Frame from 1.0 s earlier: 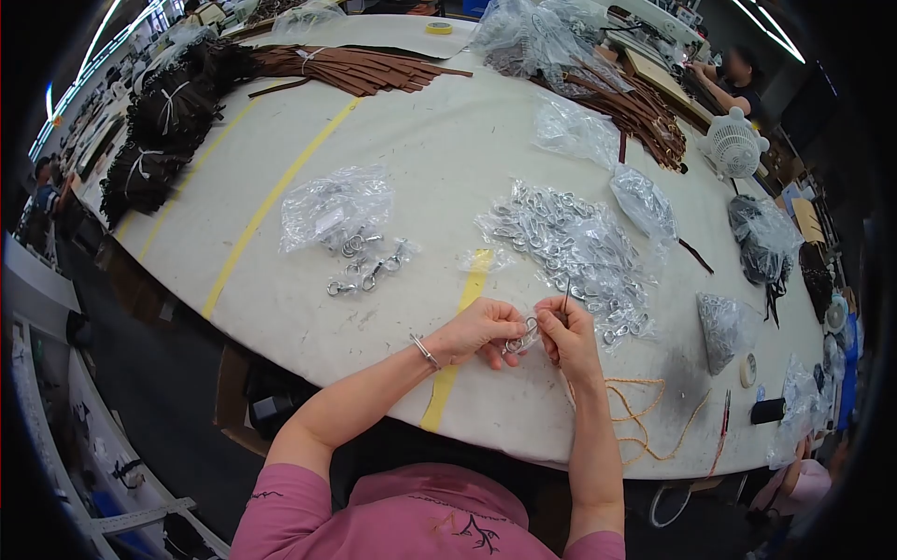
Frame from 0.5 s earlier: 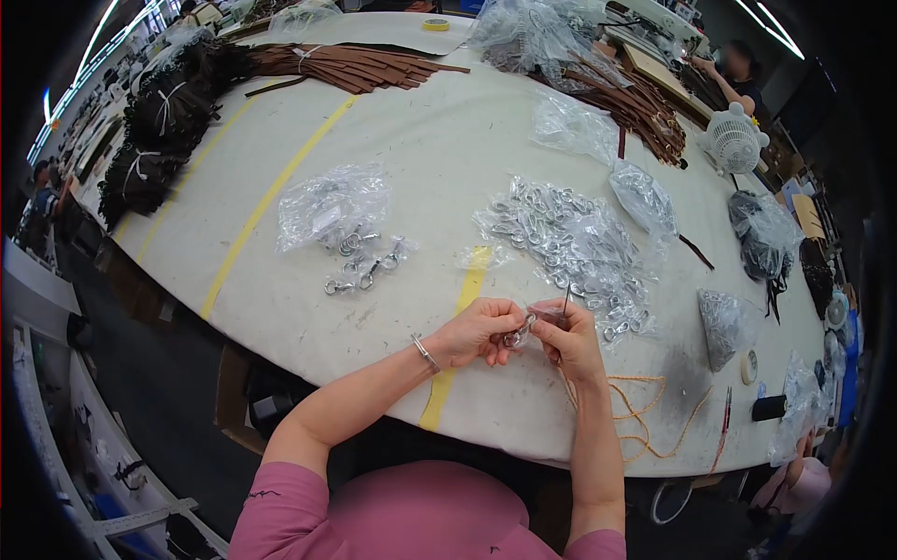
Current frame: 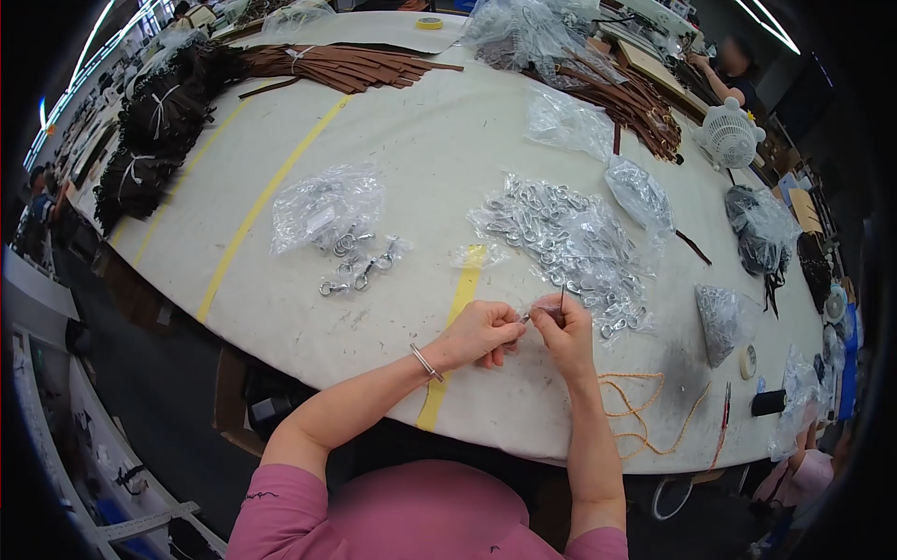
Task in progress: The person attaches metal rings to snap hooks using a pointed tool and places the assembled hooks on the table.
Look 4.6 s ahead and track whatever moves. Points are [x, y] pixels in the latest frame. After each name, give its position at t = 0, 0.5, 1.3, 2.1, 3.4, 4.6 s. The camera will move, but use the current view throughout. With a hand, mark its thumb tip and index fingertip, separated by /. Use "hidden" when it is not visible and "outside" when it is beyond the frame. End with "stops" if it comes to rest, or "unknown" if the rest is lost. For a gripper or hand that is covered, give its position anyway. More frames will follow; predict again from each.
wooden-handled awl: [561, 315] [535, 324] hidden hidden [504, 308] [572, 361]
small clear plastic wrapper: [542, 311] [518, 325] [514, 307] [518, 309] hidden hidden
left hand: [523, 330]/[520, 334] [512, 318]/[516, 316] [518, 314]/[517, 323] [512, 319]/[514, 323] [350, 260]/[349, 233] [490, 301]/[507, 255]
right hand: [534, 314]/[536, 310] [531, 324]/[522, 311] [535, 321]/[526, 296] [532, 327]/[526, 303] [503, 307]/[504, 305] [589, 379]/[600, 358]

